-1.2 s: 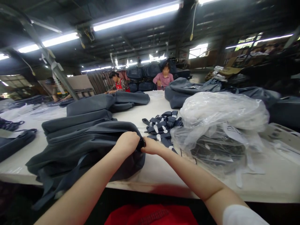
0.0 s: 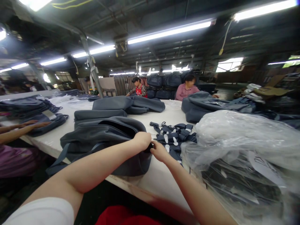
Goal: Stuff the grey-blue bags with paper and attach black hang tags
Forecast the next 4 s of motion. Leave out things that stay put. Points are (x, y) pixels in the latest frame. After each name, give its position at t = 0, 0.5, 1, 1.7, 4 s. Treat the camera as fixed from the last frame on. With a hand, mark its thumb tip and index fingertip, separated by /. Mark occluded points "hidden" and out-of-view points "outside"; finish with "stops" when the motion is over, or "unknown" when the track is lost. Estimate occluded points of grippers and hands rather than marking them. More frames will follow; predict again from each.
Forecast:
grey-blue duffel bag: (107, 142) (127, 145) (114, 148) (114, 151) (110, 150)
left hand: (152, 144)/(150, 140) (102, 119)/(100, 119) (93, 130)/(94, 135) (96, 148)/(102, 147) unknown
right hand: (152, 150)/(149, 144) (170, 137)/(167, 136) (112, 146)/(107, 131) (112, 148)/(107, 138) (117, 141)/(118, 142)

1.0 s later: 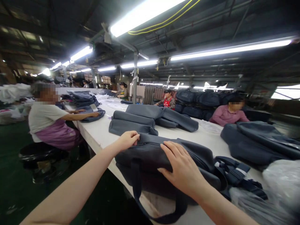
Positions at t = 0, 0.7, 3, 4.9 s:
left hand: (140, 137)/(138, 141) (138, 156)/(142, 156) unknown
right hand: (163, 165)/(161, 145) (159, 165)/(155, 151) (167, 159)/(165, 160) (195, 220)/(192, 209)

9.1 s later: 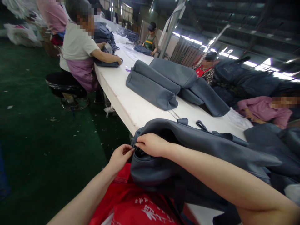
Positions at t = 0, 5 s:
grey-blue duffel bag: (195, 167) (212, 148)
left hand: (135, 148)/(132, 150) outside/(231, 187)
right hand: (136, 144)/(141, 148) outside

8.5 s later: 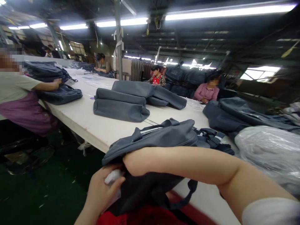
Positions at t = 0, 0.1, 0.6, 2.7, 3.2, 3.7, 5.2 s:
grey-blue duffel bag: (152, 162) (152, 158) (154, 163) (159, 136) (145, 140) stops
small crumpled white paper: (113, 181) (114, 184) (152, 181) hidden hidden (166, 174) hidden
left hand: (123, 173)/(121, 169) (117, 166)/(117, 170) (165, 171)/(155, 163) unknown
right hand: (127, 184)/(132, 183) (139, 205)/(144, 200) (173, 164)/(163, 143) (206, 156)/(210, 145) (222, 172)/(224, 166) (228, 169)/(231, 168) unknown

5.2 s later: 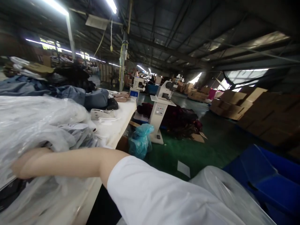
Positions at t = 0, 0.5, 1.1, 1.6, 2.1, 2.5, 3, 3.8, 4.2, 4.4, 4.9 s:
bunch of black and white hang tags: hidden (2, 180) hidden outside hidden hidden outside outside hidden hidden hidden

